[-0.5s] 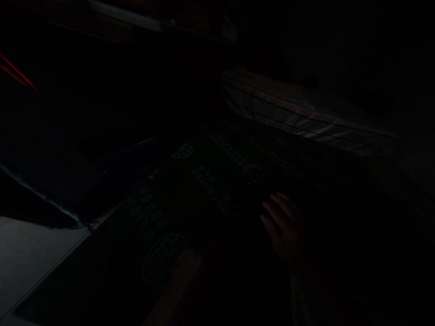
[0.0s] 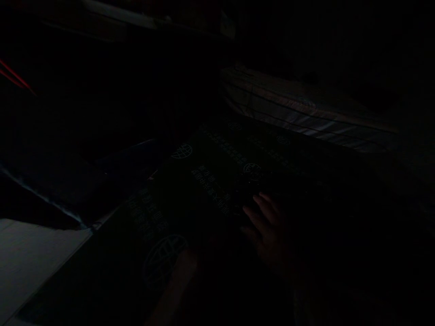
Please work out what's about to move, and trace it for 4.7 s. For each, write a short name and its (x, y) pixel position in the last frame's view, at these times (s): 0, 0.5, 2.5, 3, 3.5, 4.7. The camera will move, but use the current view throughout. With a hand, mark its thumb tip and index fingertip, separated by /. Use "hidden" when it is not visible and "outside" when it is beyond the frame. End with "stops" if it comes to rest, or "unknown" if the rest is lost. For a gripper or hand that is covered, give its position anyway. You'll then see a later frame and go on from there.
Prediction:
black garment: (243, 249) (250, 242) (270, 259) (266, 265) (259, 262) (255, 267)
left hand: (230, 253)/(226, 236) (234, 251)/(231, 229) unknown
right hand: (245, 226)/(245, 212) (275, 202)/(272, 195) (264, 260)/(259, 250) (261, 262)/(257, 255) (265, 264)/(260, 255) (284, 252)/(283, 229)

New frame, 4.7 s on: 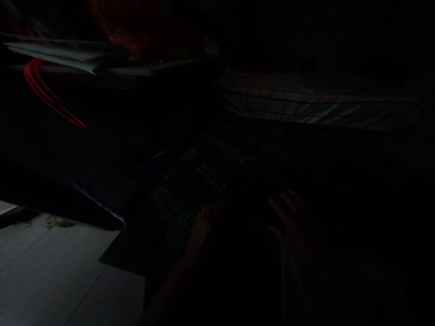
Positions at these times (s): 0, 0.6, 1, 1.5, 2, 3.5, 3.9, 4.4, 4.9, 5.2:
black garment: (248, 235) (250, 243) (255, 243) (259, 244) stops
left hand: (228, 218)/(225, 202) (231, 231)/(230, 216) (239, 233)/(233, 210) (251, 232)/(243, 205) (250, 231)/(241, 206) (233, 206)/(230, 201) (237, 200)/(239, 202) (239, 201)/(241, 201) (239, 203)/(231, 191) (237, 200)/(233, 191)
right hand: (271, 221)/(268, 203) (291, 221)/(280, 218) (288, 215)/(286, 219) (288, 205)/(290, 211) (288, 205)/(289, 211) (288, 207)/(289, 213) (276, 200)/(276, 206) (244, 189)/(242, 189) stops

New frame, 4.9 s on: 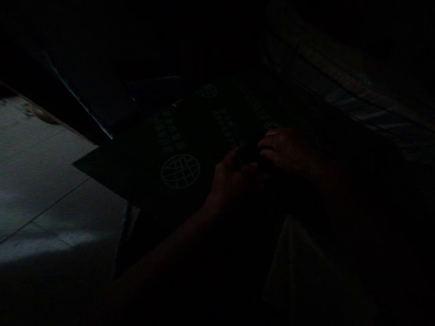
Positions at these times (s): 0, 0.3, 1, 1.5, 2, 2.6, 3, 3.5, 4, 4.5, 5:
black garment: (258, 208) (259, 210) (258, 210) (259, 210) (257, 212) (249, 204) (247, 202) (244, 196) (248, 187) (251, 189) (249, 196)
left hand: (258, 165)/(248, 149) (257, 160)/(253, 149) (255, 160)/(250, 150) (248, 172)/(248, 157) (239, 176)/(242, 165) (233, 181)/(238, 172) (233, 182)/(237, 172) (233, 184)/(240, 170) (239, 183)/(239, 166) (237, 184)/(236, 167) (228, 183)/(237, 168)
right hand: (262, 151)/(259, 151) (262, 150)/(258, 150) (262, 150)/(258, 152) (262, 157)/(256, 158) (260, 161)/(252, 163) (254, 171)/(245, 161) (243, 172)/(244, 161) (241, 173)/(242, 159) (257, 162)/(254, 154) (278, 166)/(272, 161) (278, 201)/(269, 192)

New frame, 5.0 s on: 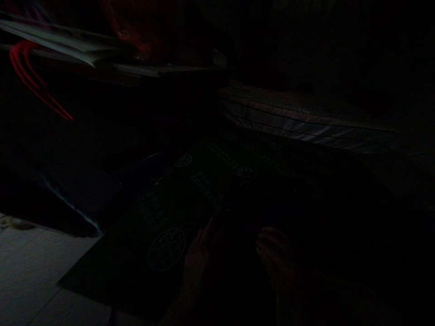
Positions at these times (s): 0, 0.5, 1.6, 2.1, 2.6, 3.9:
black garment: (241, 254) (244, 257) (249, 236) (251, 238) (248, 237) (245, 262)
right hand: (265, 251)/(257, 244) (264, 263)/(254, 253) (249, 173)/(246, 174) (244, 176)/(244, 177) (244, 174)/(244, 176) (231, 250)/(230, 245)

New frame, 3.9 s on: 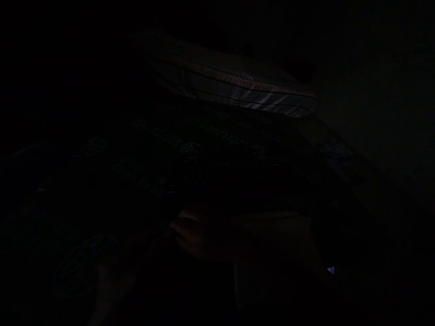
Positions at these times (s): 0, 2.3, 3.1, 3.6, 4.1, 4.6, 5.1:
right hand: (173, 240)/(174, 235) (182, 234)/(176, 233) (188, 230)/(183, 226) (191, 228)/(184, 223) (199, 216)/(194, 210) (201, 200)/(197, 198) (191, 201)/(188, 202)

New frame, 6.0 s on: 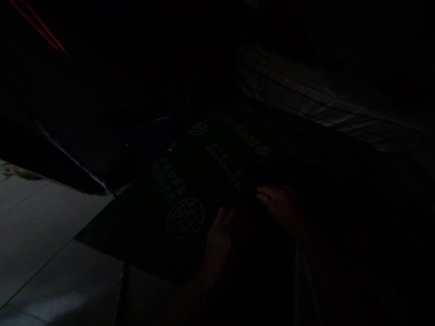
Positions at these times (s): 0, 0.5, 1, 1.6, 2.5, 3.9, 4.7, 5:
left hand: (248, 222)/(253, 219) (248, 222)/(253, 216) (248, 221)/(251, 216) (249, 222)/(251, 215) (248, 222)/(252, 211) (239, 222)/(245, 210) (235, 220)/(241, 213) (235, 220)/(241, 214)
right hand: (259, 196)/(256, 197) (259, 195)/(255, 197) (259, 195)/(256, 198) (255, 202)/(257, 190) (254, 204)/(254, 192) (260, 204)/(252, 192) (273, 194)/(264, 193) (275, 191)/(266, 192)

